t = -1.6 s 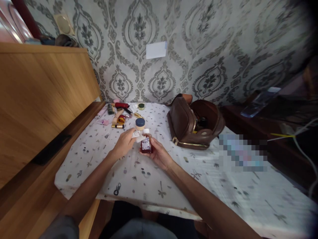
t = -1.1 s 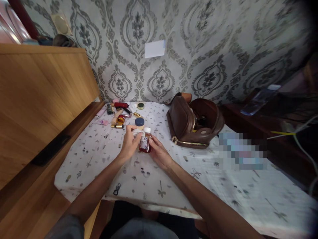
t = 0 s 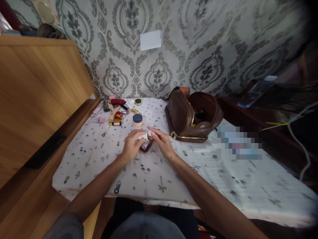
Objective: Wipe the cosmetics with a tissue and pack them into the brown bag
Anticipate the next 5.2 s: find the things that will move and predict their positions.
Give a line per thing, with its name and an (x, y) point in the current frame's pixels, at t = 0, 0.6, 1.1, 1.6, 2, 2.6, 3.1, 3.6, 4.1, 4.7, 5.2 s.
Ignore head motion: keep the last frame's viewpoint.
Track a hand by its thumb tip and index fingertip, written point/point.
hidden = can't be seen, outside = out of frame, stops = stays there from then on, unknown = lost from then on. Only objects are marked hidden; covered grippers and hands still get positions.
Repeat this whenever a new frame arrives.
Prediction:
white tissue: (143, 136) (149, 142) (143, 147) (144, 143) (148, 137) (145, 148) (140, 148) (143, 150) (142, 157) (153, 153) (147, 165)
amber bottle with white cap: (147, 143) (149, 145) (148, 141) (148, 141) (149, 143) (149, 143) (148, 147) (150, 148) (152, 150) (153, 157) (156, 155)
left hand: (143, 138)/(147, 134) (149, 143)/(155, 142) (141, 150)/(148, 150) (140, 142)/(147, 142) (147, 136)/(152, 135) (144, 153)/(150, 154) (138, 148)/(143, 145) (140, 151)/(147, 150) (140, 157)/(147, 156) (148, 152)/(157, 152) (143, 163)/(150, 165)
right hand: (151, 133)/(147, 128) (152, 132)/(149, 128) (152, 132)/(150, 128) (151, 133)/(150, 128) (151, 133)/(150, 130) (151, 133)/(150, 132) (151, 135)/(147, 133) (149, 137)/(149, 136) (156, 141)/(155, 137) (159, 147)/(156, 142) (161, 146)/(159, 140)

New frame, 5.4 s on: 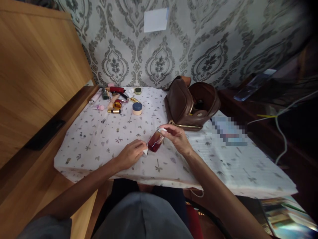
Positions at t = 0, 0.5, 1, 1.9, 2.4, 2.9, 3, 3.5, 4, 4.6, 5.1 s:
white tissue: (146, 151) (158, 138) (149, 147) (150, 154) (154, 151) (149, 156) (149, 155) (157, 150) (149, 155) (163, 150) (148, 150)
amber bottle with white cap: (156, 141) (157, 146) (158, 144) (160, 147) (160, 153) (163, 152) (163, 153) (165, 146) (161, 150) (171, 151) (163, 152)
left hand: (142, 149)/(148, 151) (154, 137)/(161, 138) (147, 146)/(151, 147) (147, 154)/(155, 156) (150, 150)/(159, 150) (144, 154)/(151, 156) (143, 154)/(151, 155) (155, 150)/(162, 150) (145, 154)/(151, 154) (164, 153)/(170, 147) (149, 151)/(153, 147)
right hand: (161, 131)/(159, 128) (162, 136)/(160, 129) (164, 137)/(163, 132) (166, 143)/(166, 138) (165, 150)/(161, 144) (171, 153)/(171, 146) (172, 154)/(171, 146) (164, 149)/(162, 142) (170, 150)/(173, 144) (169, 154)/(170, 147) (173, 152)/(173, 147)

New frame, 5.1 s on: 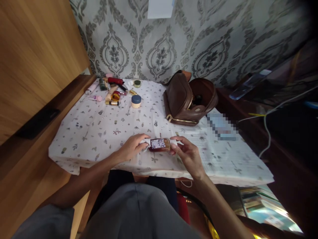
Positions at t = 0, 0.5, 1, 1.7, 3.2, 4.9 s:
white tissue: (146, 142) (147, 141) (157, 136) (158, 126) (161, 130) hidden
amber bottle with white cap: (161, 144) (163, 139) (179, 128) (210, 85) hidden hidden
left hand: (147, 143)/(151, 139) (155, 134)/(157, 137) (165, 126)/(157, 133) (166, 122)/(161, 126) (166, 128)/(162, 134) unknown
right hand: (171, 143)/(170, 139) (172, 147)/(174, 141) (193, 134)/(192, 129) (214, 84)/(216, 88) (209, 101)/(206, 106) (207, 104)/(206, 107)

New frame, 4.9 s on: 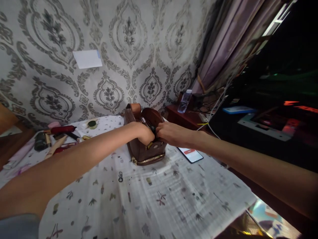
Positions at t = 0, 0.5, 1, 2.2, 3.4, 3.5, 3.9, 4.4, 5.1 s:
white tissue: hidden hidden (149, 137) (91, 182) (37, 157) (39, 156) (41, 154) (45, 151) (40, 169)
beige cosmetic tube: (56, 145) (56, 145) (56, 145) (56, 145) (56, 145) (56, 145) (55, 148) (51, 152) (53, 161)
right hand: (159, 137)/(161, 140) (159, 140)/(162, 143) (164, 141)/(159, 145) (148, 145)/(139, 139) (96, 199)/(86, 202) (96, 198)/(86, 201) (95, 199)/(84, 203) (96, 198)/(85, 201) (97, 197)/(87, 200)

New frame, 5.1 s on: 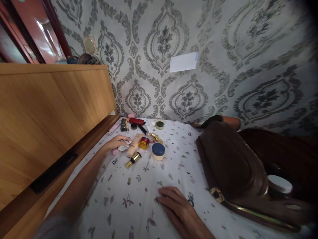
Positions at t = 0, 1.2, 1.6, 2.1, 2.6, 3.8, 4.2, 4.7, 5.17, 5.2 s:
white tissue: (124, 146) hidden (137, 147) (135, 141) (134, 136) (160, 197) (184, 220) (171, 212) (162, 195) (163, 198)
small black round jar: (134, 126) (134, 126) (134, 126) (133, 129) (133, 131) (171, 198) (183, 199) (174, 201) (178, 200) (178, 199)
left hand: (128, 144)/(131, 143) (149, 150)/(148, 142) (144, 141)/(142, 142) (137, 126)/(136, 124) (136, 133)/(135, 130) (168, 175)/(163, 177) (193, 227)/(187, 185) (171, 202)/(175, 172) (167, 173)/(167, 172) (168, 175)/(169, 174)
right hand: (166, 205)/(157, 199) (165, 205)/(156, 202) (166, 205)/(156, 200) (167, 206)/(157, 199) (166, 205)/(157, 200) (164, 210)/(162, 185) (175, 202)/(169, 181) (176, 212)/(169, 194) (174, 209)/(174, 187) (174, 208)/(174, 186)

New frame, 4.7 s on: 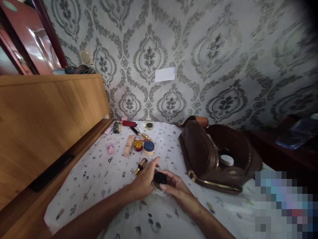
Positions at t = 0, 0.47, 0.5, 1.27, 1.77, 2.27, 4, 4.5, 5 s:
white tissue: (158, 191) (151, 178) (152, 180) (158, 188) (168, 178) hidden (222, 156) (220, 157) (218, 157)
small black round jar: (160, 179) (162, 177) (162, 177) (168, 176) (176, 184) (192, 172) hidden hidden hidden
left hand: (158, 184)/(161, 160) (154, 160)/(155, 161) (155, 162)/(156, 162) (167, 176)/(156, 180) (166, 181)/(169, 169) unknown
right hand: (160, 184)/(156, 176) (159, 184)/(160, 171) (159, 184)/(160, 170) (163, 178)/(166, 172) (161, 186)/(162, 176) (183, 177)/(185, 162) (211, 167)/(202, 163) (208, 160)/(204, 160) (211, 164)/(205, 164)

